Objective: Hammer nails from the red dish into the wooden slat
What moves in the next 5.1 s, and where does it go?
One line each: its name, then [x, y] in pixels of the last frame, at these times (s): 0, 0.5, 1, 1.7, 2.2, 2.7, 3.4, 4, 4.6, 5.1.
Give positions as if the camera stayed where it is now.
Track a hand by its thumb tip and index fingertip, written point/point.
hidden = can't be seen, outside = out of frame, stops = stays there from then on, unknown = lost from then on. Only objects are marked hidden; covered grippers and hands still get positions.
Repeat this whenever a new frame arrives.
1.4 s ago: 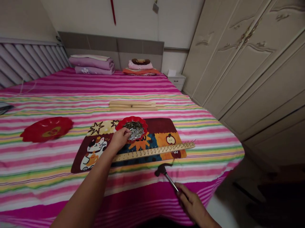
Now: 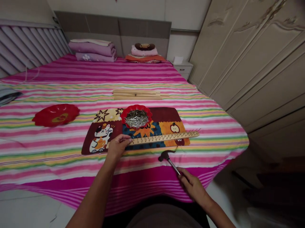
claw hammer: [172, 164] [172, 164] [172, 164] [143, 144] [163, 165] [144, 146] [144, 146] [166, 171] [170, 164] [169, 163]
wooden slat studded with nails: [153, 139] [153, 139] [153, 139] [151, 139] [151, 139] [151, 139] [151, 140] [155, 138] [162, 136] [162, 136]
left hand: [133, 139]/[130, 138] [132, 139]/[131, 138] [133, 140]/[132, 139] [132, 143]/[133, 144] [132, 144]/[133, 142] [131, 144]/[132, 146] [132, 144]/[133, 145] [127, 143]/[128, 139] [129, 126]/[130, 124] [133, 120]/[134, 121]
right hand: [179, 175]/[175, 169] [179, 175]/[175, 170] [180, 175]/[175, 169] [152, 155]/[147, 145] [171, 178]/[165, 167] [153, 157]/[148, 147] [153, 157]/[147, 147] [173, 183]/[167, 181] [178, 174]/[172, 167] [176, 172]/[170, 168]

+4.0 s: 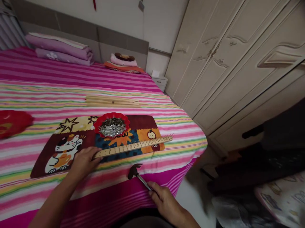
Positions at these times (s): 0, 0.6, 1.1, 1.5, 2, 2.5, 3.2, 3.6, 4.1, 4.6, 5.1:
claw hammer: [142, 180] [147, 171] [146, 171] [146, 171] [145, 171] [145, 171] [145, 172] [146, 171] [144, 172] [126, 148] [144, 173]
wooden slat studded with nails: [132, 146] [139, 144] stops
steel nail: hidden hidden hidden [102, 127] [101, 128] [101, 135] [100, 145] [115, 146] [116, 147] [116, 148] [119, 148]
left hand: [101, 155]/[102, 150] [104, 136]/[105, 133] [109, 129]/[111, 130] [103, 124]/[101, 123] [103, 126]/[100, 126] unknown
right hand: [149, 191]/[144, 190] [155, 180]/[149, 174] [153, 179]/[147, 176] [152, 179]/[147, 174] [152, 179]/[147, 173] [152, 180]/[147, 173] [152, 180]/[148, 173] [153, 180]/[148, 174] [151, 181]/[146, 174] [134, 155]/[129, 147] [152, 183]/[146, 176]

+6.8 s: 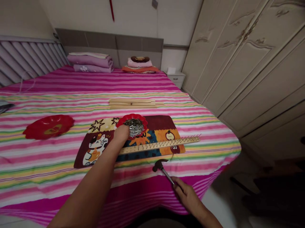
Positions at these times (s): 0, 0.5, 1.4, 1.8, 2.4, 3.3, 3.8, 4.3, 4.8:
claw hammer: [166, 174] [166, 173] [166, 173] [158, 163] [157, 163] [167, 175] stops
steel nail: hidden [127, 134] [135, 147] stops
left hand: [128, 134]/[129, 132] [128, 135]/[127, 135] [135, 148]/[135, 148] [134, 149]/[136, 150] [132, 149]/[134, 149] [125, 141]/[125, 143] [129, 147]/[128, 146] [132, 144]/[129, 144] [132, 145]/[130, 145]
right hand: [174, 183]/[168, 179] [174, 184]/[169, 179] [174, 185]/[169, 180] [168, 177]/[161, 167] [167, 176]/[160, 165] [175, 186]/[170, 181] stops

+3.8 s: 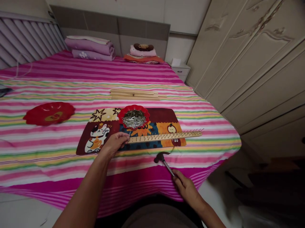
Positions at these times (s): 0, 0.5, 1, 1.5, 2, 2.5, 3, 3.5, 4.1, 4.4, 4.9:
claw hammer: [167, 165] [167, 166] [167, 165] [155, 153] [147, 146] [166, 166] stops
steel nail: hidden hidden hidden hidden hidden hidden hidden hidden [122, 120] [126, 131] [132, 138]
left hand: [131, 137]/[130, 137] [133, 134]/[130, 134] [134, 136]/[131, 136] [132, 138]/[133, 138] [132, 138]/[133, 139] [124, 126]/[126, 125] [125, 124]/[127, 125] [124, 120]/[125, 121] [124, 121]/[121, 117] [127, 130]/[124, 128] [134, 137]/[130, 137]
right hand: [174, 177]/[169, 171] [174, 176]/[169, 172] [174, 177]/[170, 171] [163, 165]/[157, 155] [156, 158]/[150, 149] [174, 176]/[168, 170] stops

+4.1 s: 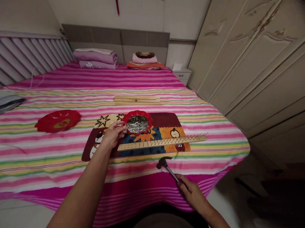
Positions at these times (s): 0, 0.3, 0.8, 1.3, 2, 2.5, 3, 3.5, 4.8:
claw hammer: [170, 171] [170, 171] [170, 171] [161, 161] [158, 167] [170, 171] stops
steel nail: [125, 125] [130, 137] [135, 144] stops
steel nail: hidden hidden hidden hidden hidden hidden [126, 126] [124, 126] [128, 138]
left hand: [127, 127]/[124, 123] [130, 136]/[128, 134] [137, 143]/[134, 143] [136, 146]/[136, 146] [135, 146]/[136, 145] [129, 127]/[125, 128] [127, 124]/[126, 126] [125, 123]/[124, 124] [127, 138]/[126, 136]
right hand: [178, 181]/[173, 177] [178, 182]/[173, 177] [179, 182]/[174, 177] [171, 176]/[164, 166] [170, 179]/[163, 169] [179, 182]/[172, 177] stops

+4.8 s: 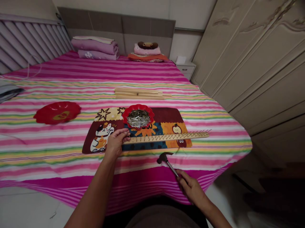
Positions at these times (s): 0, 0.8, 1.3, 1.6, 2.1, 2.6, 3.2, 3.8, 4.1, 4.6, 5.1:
claw hammer: [170, 166] [171, 166] [170, 166] [170, 166] [156, 157] [144, 142] [167, 168] [166, 168] [166, 168] [167, 169] [147, 143]
steel nail: [129, 132] [129, 134] [133, 137] [133, 137] [134, 138] [132, 139] [133, 140] [133, 140] hidden hidden hidden
steel nail: hidden hidden hidden hidden hidden hidden hidden [131, 121] [130, 138] [133, 139] [133, 141]
left hand: [129, 132]/[127, 130] [129, 135]/[128, 134] [134, 136]/[132, 135] [133, 137]/[132, 137] [133, 138]/[134, 139] [132, 138]/[133, 140] [130, 123]/[131, 123] [131, 122]/[129, 122] [131, 137]/[129, 138] [133, 140]/[132, 141] [132, 142]/[132, 142]
right hand: [178, 177]/[173, 172] [179, 177]/[174, 173] [179, 177]/[174, 172] [179, 177]/[173, 173] [165, 170]/[159, 159] [154, 154]/[149, 143] [175, 177]/[170, 174] [174, 177]/[169, 174] [175, 177]/[169, 174] [174, 178]/[169, 174] [158, 157]/[151, 147]

